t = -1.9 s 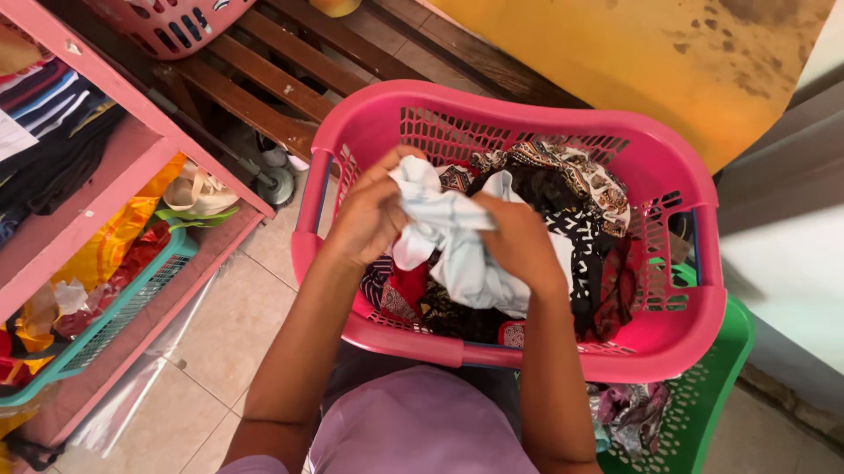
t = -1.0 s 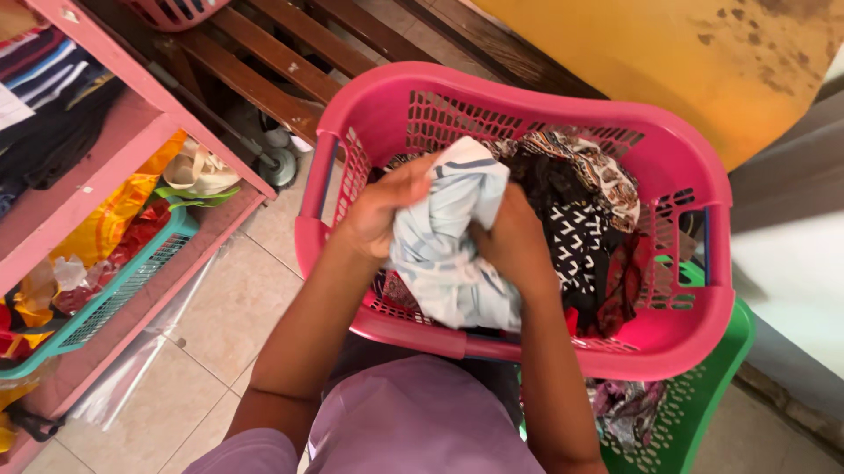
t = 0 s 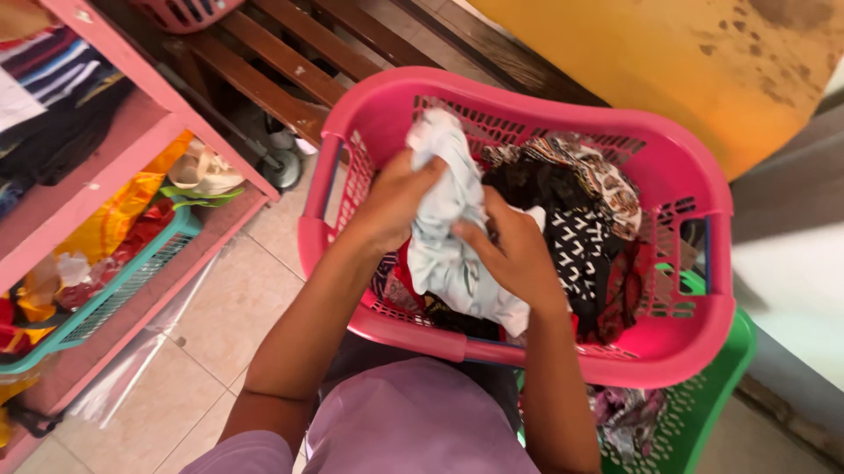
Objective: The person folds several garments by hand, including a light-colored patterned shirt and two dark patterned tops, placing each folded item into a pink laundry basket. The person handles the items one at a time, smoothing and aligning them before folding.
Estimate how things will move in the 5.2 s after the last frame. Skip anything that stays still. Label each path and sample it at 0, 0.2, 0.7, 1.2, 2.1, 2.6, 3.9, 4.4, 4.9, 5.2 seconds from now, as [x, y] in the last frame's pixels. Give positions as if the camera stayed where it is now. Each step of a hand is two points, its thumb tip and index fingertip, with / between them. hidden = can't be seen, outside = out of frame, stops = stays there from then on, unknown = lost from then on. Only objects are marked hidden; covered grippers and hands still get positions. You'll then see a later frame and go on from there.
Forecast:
light blue patterned cloth: [455, 230] [457, 231] [477, 223] [455, 199] [441, 243] [458, 212] [513, 216] [373, 195] [426, 140] [436, 169]
left hand: [442, 157]/[455, 148] [453, 175]/[459, 169] [437, 168]/[457, 159] [412, 120]/[402, 135] [442, 151]/[462, 147] [457, 198]/[422, 141] [345, 157]/[353, 125] [149, 89]/[167, 69] [180, 112]/[158, 77] [379, 247]/[394, 220]
right hand: [456, 225]/[471, 207] [482, 207]/[475, 196] [549, 158]/[549, 153] [525, 185]/[528, 180] [542, 207]/[565, 198] [560, 192]/[528, 191] [683, 188]/[688, 177] [628, 216]/[625, 179] [731, 266]/[768, 206] [583, 286]/[584, 208]

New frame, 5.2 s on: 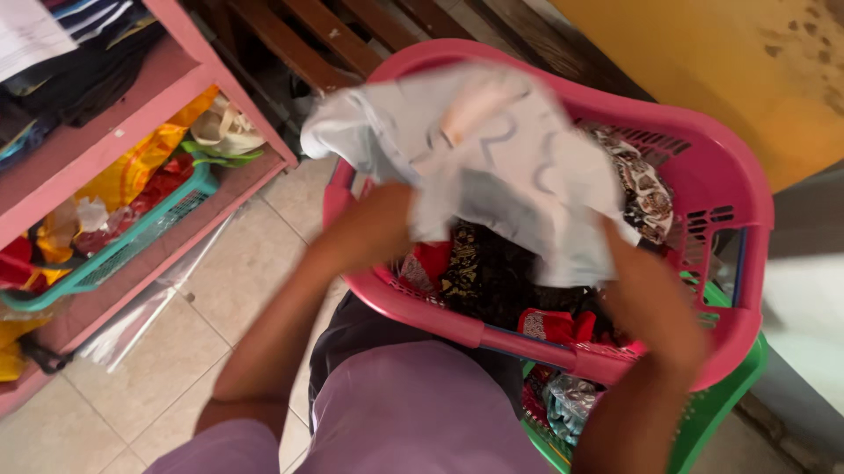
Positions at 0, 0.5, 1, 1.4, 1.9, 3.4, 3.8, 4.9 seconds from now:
light blue patterned cloth: [481, 151] [606, 265] [622, 313] [630, 362] [560, 404] stops
black and gold floral garment: [491, 274] [491, 274] [491, 274] [491, 274] [491, 274] [545, 234] [592, 222] [550, 242]
left hand: [407, 226]/[424, 200] [477, 258]/[503, 226] [572, 343]/[589, 309] [586, 355]/[598, 345] [580, 347]/[609, 276] [507, 224]/[505, 207] [541, 236]/[549, 134] [514, 220]/[498, 194]
right hand: [609, 289]/[621, 211] [584, 314]/[613, 290] [623, 406]/[638, 372] [646, 472]/[637, 440] [636, 418]/[634, 389] [507, 277]/[568, 239] [601, 227]/[626, 200] [539, 217]/[580, 152]

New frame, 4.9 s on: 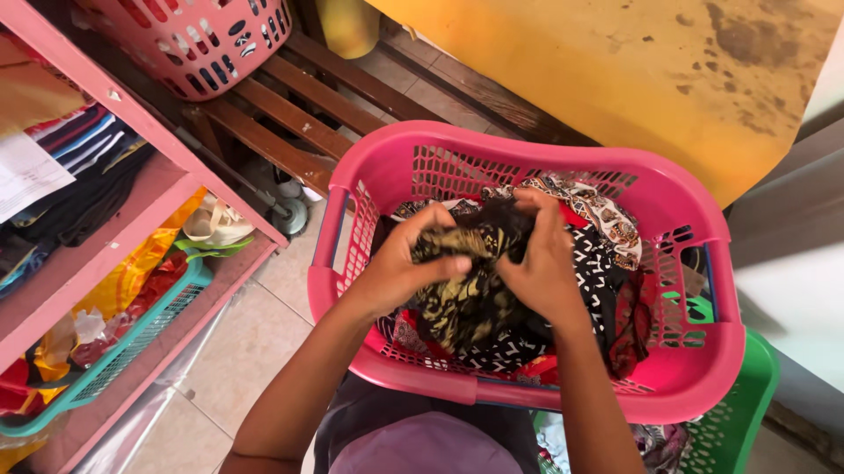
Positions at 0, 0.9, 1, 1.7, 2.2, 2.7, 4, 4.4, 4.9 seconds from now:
black and gold floral garment: [472, 270] [455, 201] [476, 184] [454, 271] [459, 278] [452, 269] [503, 252] [451, 241] [434, 275]
left hand: [466, 257]/[450, 237] [338, 172]/[355, 121] [347, 181]/[342, 150] [432, 280]/[442, 263] [454, 291]/[434, 241] [412, 250]/[419, 218] [483, 302]/[447, 223] [403, 265]/[405, 198] [409, 250]/[426, 205]
right hand: [497, 251]/[515, 190] [569, 205]/[594, 160] [630, 195]/[672, 175] [485, 302]/[482, 275] [511, 257]/[500, 253] [502, 266]/[525, 250] [558, 278]/[576, 247] [543, 255]/[549, 241] [499, 249]/[500, 231]

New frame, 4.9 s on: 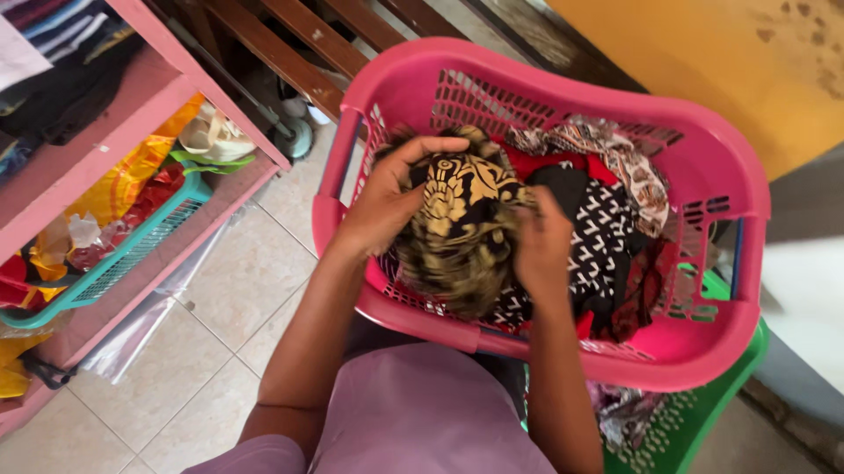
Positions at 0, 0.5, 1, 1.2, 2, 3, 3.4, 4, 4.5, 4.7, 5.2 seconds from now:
black and gold floral garment: [459, 221] [526, 188] [493, 197] [500, 166] [562, 176] [483, 216] [543, 202] [507, 234] [495, 157] [510, 163] [567, 152]
left hand: [432, 190]/[457, 140] [466, 197]/[451, 156] [429, 136]/[447, 123] [440, 134]/[466, 127] [350, 112]/[373, 82] [439, 172]/[457, 163] [450, 152]/[441, 118] [499, 191]/[492, 161] [360, 98]/[437, 91] [387, 95]/[460, 90] [516, 196]/[515, 141]
right hand: [529, 199]/[533, 180] [597, 204]/[601, 175] [565, 207]/[578, 201] [482, 205]/[509, 181] [827, 230]/[780, 240] [542, 241]/[560, 205] [639, 222]/[622, 195] [648, 182]/[666, 180] [572, 201]/[607, 174] [519, 210]/[553, 168] [635, 183]/[658, 137]

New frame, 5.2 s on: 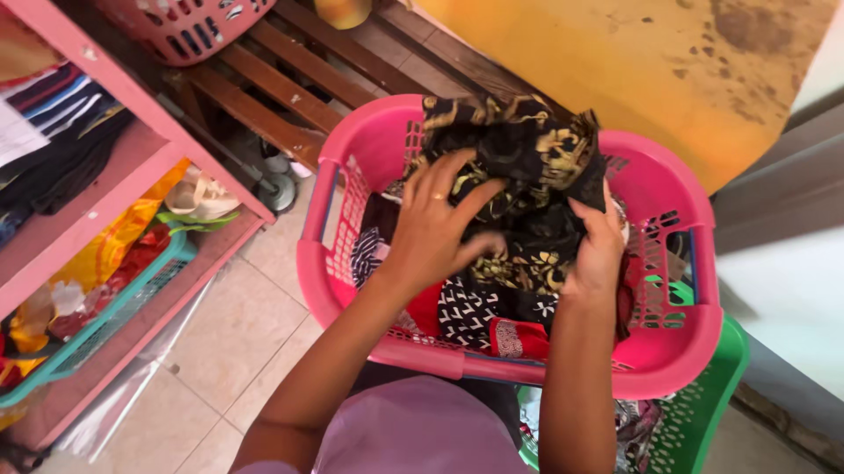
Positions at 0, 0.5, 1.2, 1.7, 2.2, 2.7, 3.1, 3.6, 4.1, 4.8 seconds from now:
black and gold floral garment: [517, 184] [495, 197] [453, 206] [541, 204] [428, 108] [407, 163] [579, 53] [505, 182] [499, 208] [496, 173]
left hand: [475, 226]/[467, 178] [330, 158]/[344, 130] [415, 186]/[407, 122] [460, 307]/[468, 273] outside [438, 115]/[464, 78] [413, 156]/[410, 153] [404, 223]/[409, 209] [440, 214]/[428, 151] [454, 93]/[503, 121]
right hand: [581, 207]/[596, 166] [678, 218]/[703, 203] [555, 251]/[583, 211] [615, 109]/[606, 114] [721, 129]/[751, 110] [430, 197]/[470, 129] [675, 106]/[698, 99] [523, 286]/[533, 250] [529, 199]/[516, 180] [527, 159]/[546, 130]

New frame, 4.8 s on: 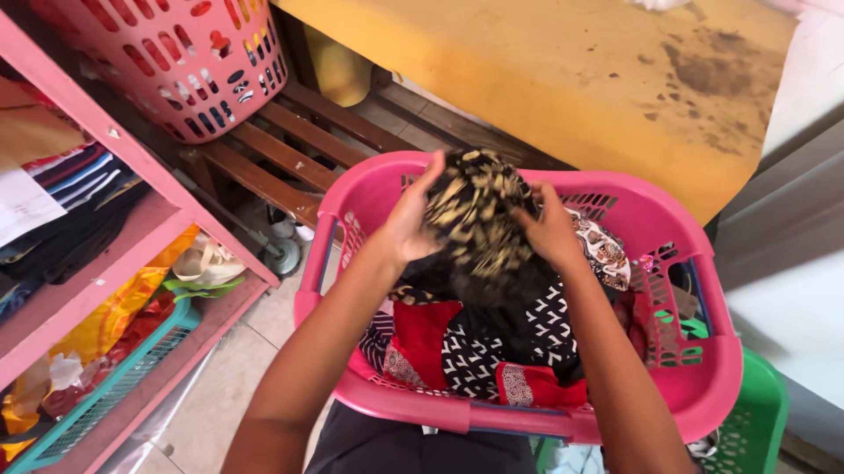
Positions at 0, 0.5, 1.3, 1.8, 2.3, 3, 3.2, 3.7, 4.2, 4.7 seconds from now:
black and gold floral garment: [481, 224] [468, 250] [434, 263] [467, 256] [420, 236] [456, 270] [500, 254] [436, 254] [419, 254] [457, 188]
left hand: [437, 156]/[483, 178] [420, 203]/[423, 208] [393, 202]/[427, 204] [458, 263]/[408, 181] [368, 203]/[396, 196] [423, 241]/[392, 188] [438, 253]/[414, 215] [357, 209]/[387, 201] [356, 215]/[402, 207] [319, 175]/[308, 151]
right hand: [511, 211]/[526, 184] [524, 185]/[494, 181] [447, 243]/[475, 194] [511, 201]/[508, 178] [517, 250]/[509, 224] [510, 227]/[498, 214] [563, 218]/[549, 209] [516, 230]/[519, 214] [468, 255]/[468, 254] [673, 206]/[670, 199]

